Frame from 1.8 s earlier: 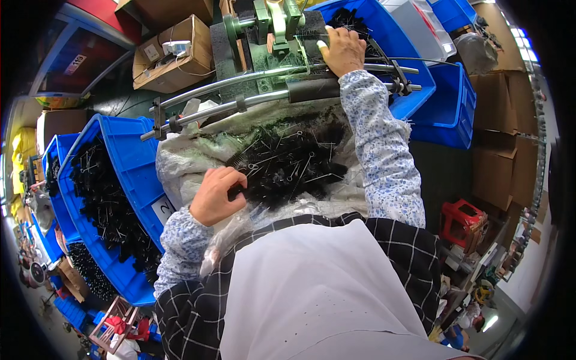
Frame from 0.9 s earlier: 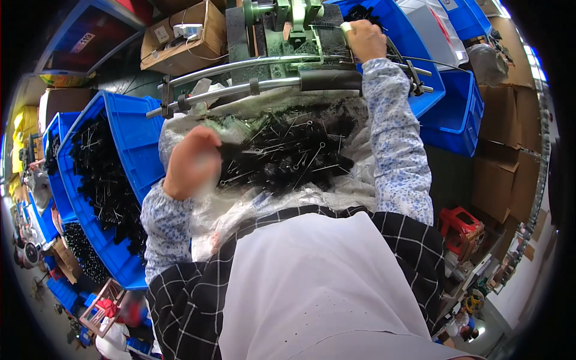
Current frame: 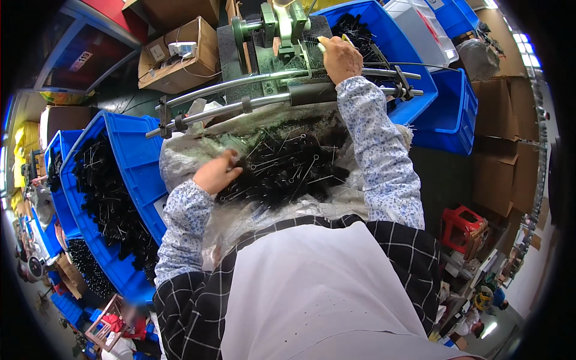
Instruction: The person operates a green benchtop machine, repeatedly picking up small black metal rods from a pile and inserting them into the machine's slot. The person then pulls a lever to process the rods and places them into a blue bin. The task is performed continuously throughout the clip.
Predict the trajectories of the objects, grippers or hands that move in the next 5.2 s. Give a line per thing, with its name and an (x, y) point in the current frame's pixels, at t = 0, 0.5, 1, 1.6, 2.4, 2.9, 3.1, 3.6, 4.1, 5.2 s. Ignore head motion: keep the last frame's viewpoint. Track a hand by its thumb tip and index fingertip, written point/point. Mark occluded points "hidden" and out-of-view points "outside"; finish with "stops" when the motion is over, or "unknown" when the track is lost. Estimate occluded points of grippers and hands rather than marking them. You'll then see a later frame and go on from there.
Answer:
sliding carriage with black grip: (314, 93) (311, 94) (304, 95) (316, 92) (311, 94) (311, 94) (311, 94) (311, 93) (286, 97) (323, 92)
black wire-handled brush: hidden (239, 163) (229, 150) (229, 131) (296, 61) (304, 44) (304, 43) (303, 38) (290, 42) hidden
black wire-handled brush: hidden hidden hidden hidden hidden (243, 174) (240, 167) (241, 153) (243, 147) (290, 102)
left hand: (239, 167)/(234, 152) (239, 174)/(240, 156) (227, 155)/(218, 139) (213, 144)/(211, 130) (253, 146)/(244, 124) (243, 184)/(241, 167) (235, 178)/(231, 160) (237, 166)/(235, 147) (232, 158)/(234, 140) (290, 115)/(289, 91)
right hand: (326, 45)/(321, 40) (314, 43)/(308, 36) (317, 51)/(319, 40) (324, 46)/(326, 38) (308, 66)/(303, 59) (315, 45)/(311, 39) (316, 45)/(312, 37) (312, 45)/(308, 33) (299, 49)/(303, 44) (300, 104)/(296, 91)

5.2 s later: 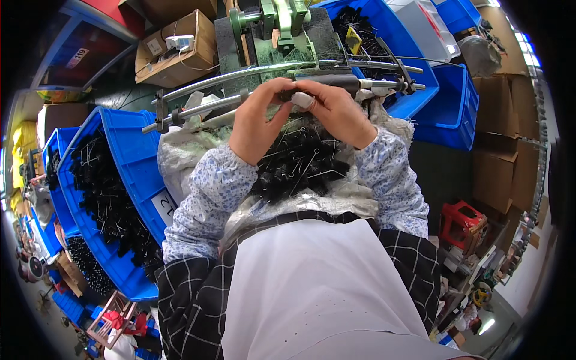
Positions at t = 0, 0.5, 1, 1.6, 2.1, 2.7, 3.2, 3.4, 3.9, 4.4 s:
sliding carriage with black grip: (329, 83) (329, 83) (319, 84) (284, 88) (323, 84) (322, 84) (322, 84) (322, 84) (320, 84) (273, 91)
black wire-handled brush: (290, 94) (310, 34) (307, 30) (286, 33) (318, 31) hidden hidden hidden hidden hidden
black wire-handled brush: hidden hidden hidden (272, 138) (270, 121) (307, 99) (310, 34) (309, 35) (320, 32) (281, 34)
left hand: (290, 107)/(289, 83) (295, 155)/(305, 136) (284, 161)/(295, 146) (263, 151)/(260, 131) (247, 135)/(246, 121) (293, 107)/(291, 92) (296, 157)/(304, 143) (298, 164)/(305, 153) (286, 160)/(294, 147) (278, 154)/(292, 141)
right hand: (301, 97)/(297, 83) (323, 37)/(319, 29) (321, 36)/(313, 28) (296, 41)/(299, 36) (333, 34)/(334, 27) (307, 110)/(303, 98) (321, 38)/(316, 30) (321, 39)/(314, 30) (327, 42)/(333, 29) (292, 45)/(294, 33)

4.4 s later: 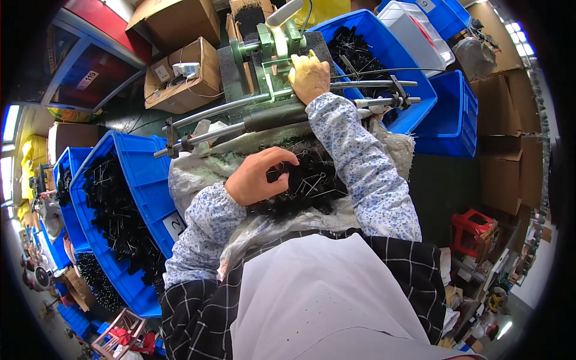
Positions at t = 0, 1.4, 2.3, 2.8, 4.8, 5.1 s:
sliding carriage with black grip: (275, 117) (316, 109) (317, 109) (274, 117) (313, 109) (318, 109)
black wire-handled brush: (288, 170) (312, 62) (309, 57) (279, 61) hidden hidden
black wire-handled brush: hidden hidden hidden (291, 167) (304, 56) (313, 59)
black wire-handled brush: hidden hidden hidden hidden (302, 165) (291, 159)
left hand: (281, 177)/(293, 164) (309, 168)/(314, 147) (307, 179)/(316, 170) (288, 173)/(299, 162) (296, 171)/(306, 155) (287, 166)/(296, 150)
right hand: (291, 71)/(293, 60) (325, 62)/(319, 59) (319, 61)/(323, 47) (290, 69)/(292, 58) (312, 59)/(310, 49) (324, 64)/(329, 54)

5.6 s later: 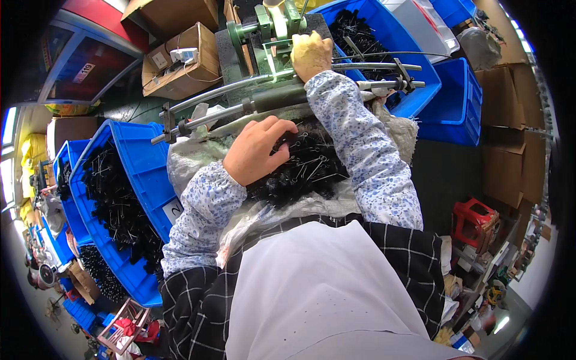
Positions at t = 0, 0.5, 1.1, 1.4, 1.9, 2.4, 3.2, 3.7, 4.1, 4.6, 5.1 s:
sliding carriage with black grip: (280, 97) (318, 90) (313, 90) (313, 90) (313, 90) (306, 92) (327, 89) (319, 90) stops
black wire-handled brush: (282, 42) (313, 38) hidden hidden hidden hidden hidden hidden hidden hidden hidden
black wire-handled brush: (289, 139) (280, 117) (293, 94) (307, 39) (299, 41) (305, 39) (319, 38) hidden hidden hidden hidden
black wire-handled brush: hidden hidden hidden hidden hidden (282, 144) (272, 142) (282, 136) (277, 135) (310, 39) (309, 39)
left hand: (283, 146)/(293, 130) (274, 126)/(279, 111) (280, 105)/(279, 91) (292, 135)/(293, 121) (288, 160)/(283, 145) (285, 151)/(287, 138) (263, 152)/(270, 143) (271, 144)/(277, 128) (263, 158)/(267, 123) (278, 176)/(293, 157) (278, 168)/(285, 150)
right hand: (298, 46)/(298, 45) (336, 35)/(331, 32) (296, 105)/(285, 85) (318, 43)/(314, 40) (310, 42)/(304, 37) (313, 46)/(317, 39) (341, 33)/(335, 32) (295, 139)/(294, 126) (293, 137)/(281, 122) (322, 40)/(321, 38) (319, 40)/(318, 38)

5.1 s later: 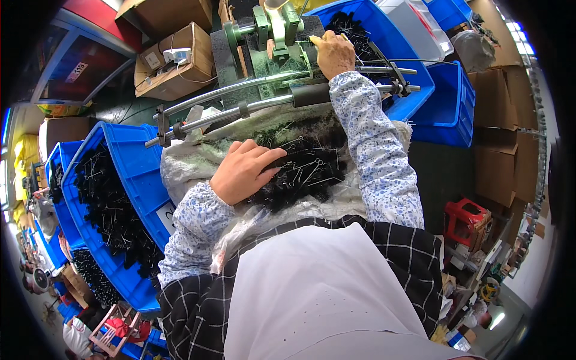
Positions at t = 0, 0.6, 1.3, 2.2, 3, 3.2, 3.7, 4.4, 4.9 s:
sliding carriage with black grip: (313, 94) (314, 94) (286, 99) (316, 94) (309, 94) (310, 93) (271, 102) (315, 95) (315, 95)
black wire-handled brush: (305, 41) (305, 37) (286, 42) hidden hidden hidden hidden hidden hidden
black wire-handled brush: hidden (273, 143) (260, 124) (293, 96) (299, 40) (307, 39) (276, 44) hidden hidden
black wire-handled brush: hidden hidden hidden hidden hidden hidden (249, 132) (275, 114) (309, 45)
left hand: (274, 172)/(282, 154) (277, 154)/(277, 131) (256, 137)/(253, 116) (263, 125)/(255, 101) (262, 169)/(267, 159) (245, 156)/(248, 145) (232, 139)/(236, 125) (256, 122)/(257, 109) (247, 163)/(251, 141)
right hand: (316, 43)/(314, 40) (317, 47)/(319, 33) (297, 51)/(300, 43) (292, 89)/(289, 77) (311, 44)/(307, 35) (316, 47)/(319, 33) (290, 47)/(291, 46) (358, 34)/(357, 24) (321, 48)/(315, 42)

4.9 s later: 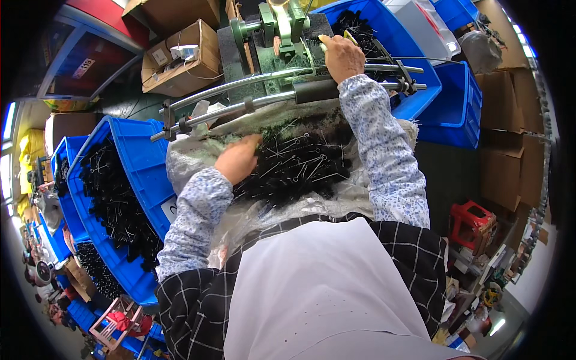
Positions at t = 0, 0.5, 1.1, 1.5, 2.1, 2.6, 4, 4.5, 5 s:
sliding carriage with black grip: (318, 91) (318, 91) (300, 96) (290, 97) (319, 93) (319, 93) (321, 90) (284, 95) (322, 90)
black wire-handled brush: hidden hidden hidden (263, 139) (266, 117) (321, 45) (320, 41) (284, 42) (318, 37)
black wire-handled brush: hidden hidden hidden hidden hidden hidden hidden (256, 150) (259, 120)
left hand: (252, 159)/(256, 137) (247, 160)/(253, 146) (247, 159)/(252, 152) (260, 152)/(269, 131) (274, 126)/(272, 113) (264, 147)/(257, 123) (249, 154)/(254, 136) (247, 151)/(250, 136) (245, 128)/(246, 109)
right hand: (325, 45)/(320, 39) (320, 39)/(310, 34) (320, 45)/(319, 31) (317, 44)/(317, 30) (379, 28)/(377, 21) (332, 57)/(325, 47) (329, 47)/(331, 35) (299, 48)/(301, 43) (345, 30)/(341, 25)

